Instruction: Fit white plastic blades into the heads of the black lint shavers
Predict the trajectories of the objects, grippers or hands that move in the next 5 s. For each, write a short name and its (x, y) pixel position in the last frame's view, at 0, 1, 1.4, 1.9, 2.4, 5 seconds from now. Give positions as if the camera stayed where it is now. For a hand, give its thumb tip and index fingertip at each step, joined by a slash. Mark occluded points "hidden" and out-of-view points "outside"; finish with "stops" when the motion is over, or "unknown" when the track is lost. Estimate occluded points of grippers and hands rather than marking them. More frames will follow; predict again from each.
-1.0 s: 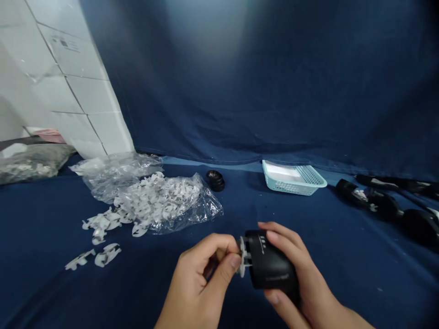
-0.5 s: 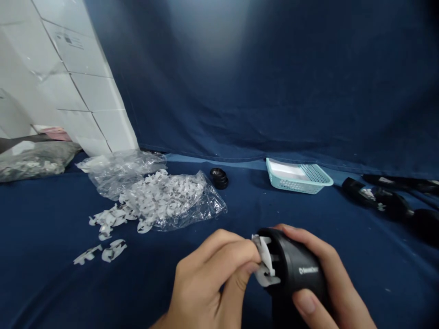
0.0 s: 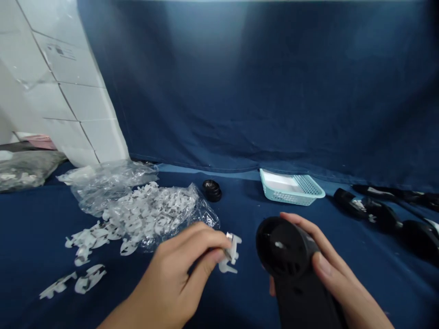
black lint shaver: (301, 309) (317, 274) (311, 269) (322, 264) (331, 266) hidden
white plastic blade: (230, 252) hidden hidden hidden hidden (322, 225)
left hand: (219, 254)/(234, 263) (276, 237)/(281, 257) (284, 250)/(279, 272) (278, 240)/(277, 265) (294, 252)/(292, 275) (284, 221)/(316, 226)

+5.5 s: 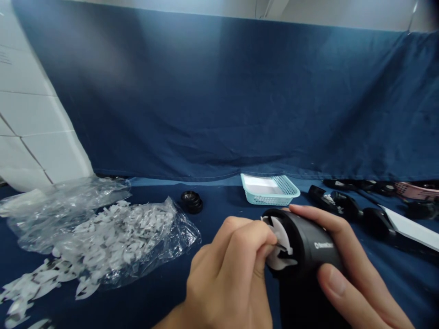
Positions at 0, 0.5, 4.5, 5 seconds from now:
white plastic blade: (279, 244) (275, 238) (264, 228) (270, 223)
left hand: (250, 244)/(277, 244) (248, 242)/(272, 242) (247, 230)/(269, 233) (253, 225)/(269, 221)

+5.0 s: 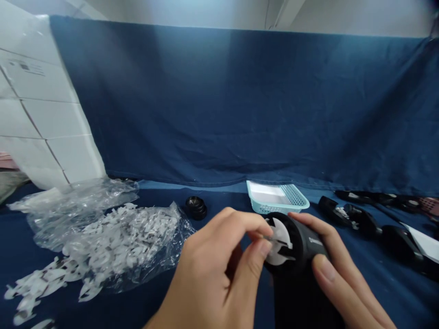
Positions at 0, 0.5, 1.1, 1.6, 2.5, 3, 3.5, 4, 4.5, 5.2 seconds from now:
black lint shaver: hidden (314, 281) (321, 292) (330, 287) (307, 310) (333, 291) (324, 285) (311, 268) (312, 267) (298, 252)
white plastic blade: (277, 242) (289, 235) (292, 249) (302, 233) (268, 250) (287, 233) (286, 245) (279, 234) hidden hidden
black cap with metal mesh: (195, 204) (195, 204) (195, 204) (195, 204) (193, 209) (197, 185) (256, 227) (259, 225) (267, 240) (262, 238)
left hand: (259, 242)/(276, 240) (247, 255)/(287, 254) (240, 260)/(300, 264) (218, 254)/(258, 308) (194, 221)/(196, 199) (206, 189)/(208, 182) (268, 261)/(235, 258) (279, 255)/(263, 203) (287, 280)/(283, 219) (277, 264)/(268, 212)

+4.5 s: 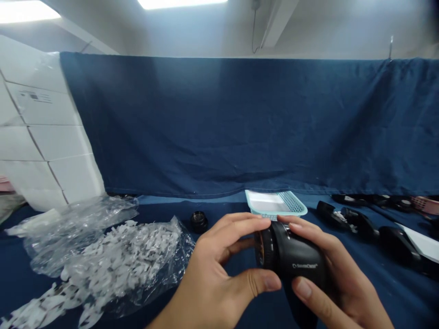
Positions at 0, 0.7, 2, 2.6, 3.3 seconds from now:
black lint shaver: (305, 270) (293, 257) (296, 274) (291, 266) (283, 258)
black cap with metal mesh: (265, 248) (260, 246) (263, 244) (260, 243) (254, 248)
left hand: (283, 283)/(275, 227) (274, 269)/(264, 222) (271, 249)/(259, 214) (272, 271)/(258, 210) (260, 247)/(256, 219)
right hand: (293, 274)/(288, 230) (286, 274)/(288, 260) (282, 243)/(272, 222) (279, 256)/(275, 225) (271, 266)/(276, 224)

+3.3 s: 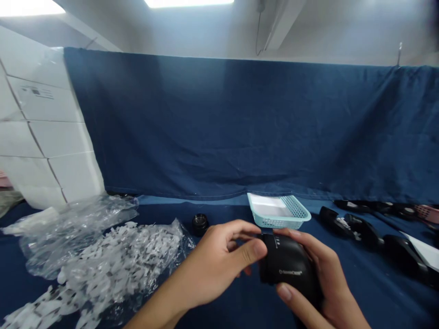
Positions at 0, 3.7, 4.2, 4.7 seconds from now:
black lint shaver: (296, 271) outside outside outside
black cap with metal mesh: (264, 258) (293, 318) (289, 327) outside
left hand: (273, 258)/(266, 226) outside/(331, 311) unknown

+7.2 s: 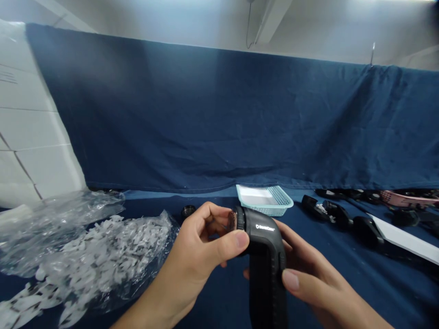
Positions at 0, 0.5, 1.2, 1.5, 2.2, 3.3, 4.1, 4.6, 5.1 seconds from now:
black lint shaver: (265, 265) (266, 264) (266, 267) (267, 271) (263, 271) outside (256, 293) (246, 263) (244, 265)
black cap with metal mesh: (237, 224) (237, 222) (236, 230) (237, 234) (235, 232) (242, 316) (233, 264) (226, 248) (223, 250)
left hand: (249, 230)/(240, 222) (245, 225)/(240, 219) (250, 239)/(238, 229) (254, 244)/(237, 233) (251, 232)/(235, 230) outside (239, 282)/(243, 248) (228, 260)/(229, 235) (226, 263)/(226, 244)
right hand: (280, 270)/(259, 219) (282, 284)/(258, 218) (275, 249)/(253, 218) (278, 254)/(250, 218) (274, 261)/(250, 225) (247, 273)/(231, 297) (256, 262)/(240, 267) (249, 251)/(241, 238) (250, 265)/(241, 240)

